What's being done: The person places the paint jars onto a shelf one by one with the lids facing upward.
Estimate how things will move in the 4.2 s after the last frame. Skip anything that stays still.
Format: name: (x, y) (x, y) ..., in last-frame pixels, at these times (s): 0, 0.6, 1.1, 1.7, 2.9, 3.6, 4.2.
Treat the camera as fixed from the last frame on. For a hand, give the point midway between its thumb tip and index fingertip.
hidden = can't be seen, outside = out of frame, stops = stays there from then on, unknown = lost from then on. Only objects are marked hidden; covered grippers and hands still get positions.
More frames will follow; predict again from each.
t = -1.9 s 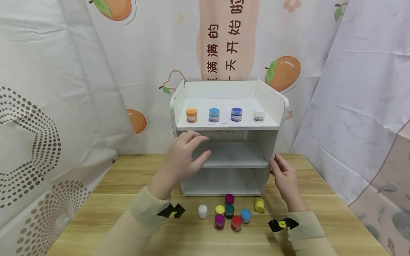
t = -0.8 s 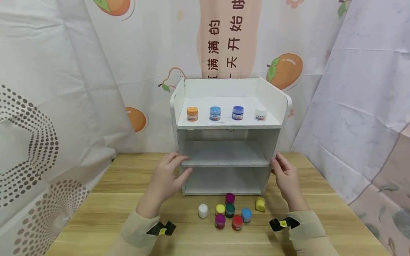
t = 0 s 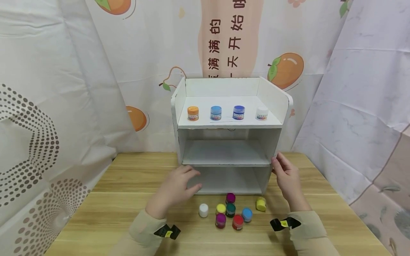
white paint jar: (204, 210) (204, 210) (204, 210) (201, 207) (196, 204) stops
left hand: (204, 182) (210, 201) (210, 211) (206, 211) (199, 206) stops

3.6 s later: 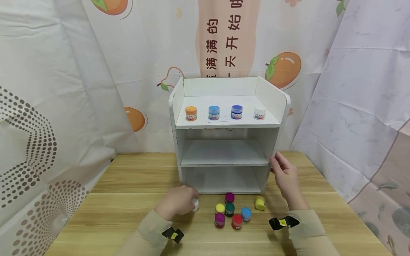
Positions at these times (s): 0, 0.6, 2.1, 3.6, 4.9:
white paint jar: (195, 204) (195, 206) (194, 204) (193, 198) (191, 179)
left hand: (198, 205) (197, 205) (200, 206) (198, 202) (197, 179)

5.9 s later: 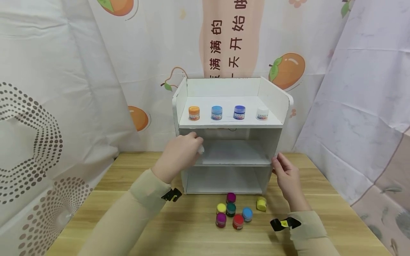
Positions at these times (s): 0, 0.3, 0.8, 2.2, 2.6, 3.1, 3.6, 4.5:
left hand: (203, 150) (203, 151) (198, 151) (200, 149) (200, 149) (202, 152) (207, 160) (208, 178)

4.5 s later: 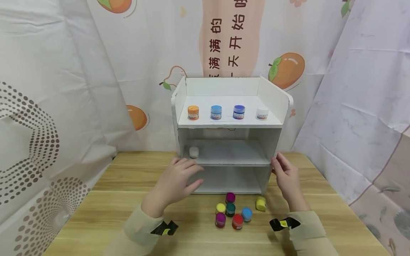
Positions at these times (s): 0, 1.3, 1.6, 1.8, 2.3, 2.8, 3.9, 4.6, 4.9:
yellow paint jar: (220, 208) (220, 208) (220, 208) (220, 208) (220, 208) (211, 205) (206, 203) stops
left hand: (207, 178) (220, 203) (221, 207) (224, 211) (223, 213) (214, 206) (209, 202) (209, 206) (210, 202)

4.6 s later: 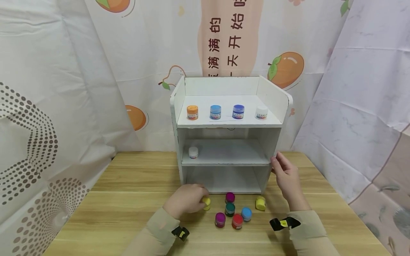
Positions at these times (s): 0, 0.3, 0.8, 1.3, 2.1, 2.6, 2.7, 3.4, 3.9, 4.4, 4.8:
yellow paint jar: (206, 203) (206, 203) (206, 203) (207, 205) (207, 205) (207, 204) (207, 204) (207, 204) (207, 204) (208, 199) (203, 191)
left hand: (209, 206) (210, 202) (209, 204) (208, 208) (210, 207) (209, 208) (209, 208) (213, 206) (214, 208) (215, 203) (211, 195)

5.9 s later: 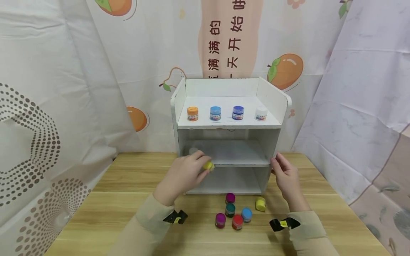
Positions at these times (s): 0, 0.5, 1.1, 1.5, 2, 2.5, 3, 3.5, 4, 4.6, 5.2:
yellow paint jar: (208, 166) (211, 152) (211, 145) (213, 149) stops
left hand: (214, 166) (216, 154) (216, 149) (216, 153) (215, 156) (215, 155) (215, 156) (217, 153) (219, 152) (213, 166) (211, 177)

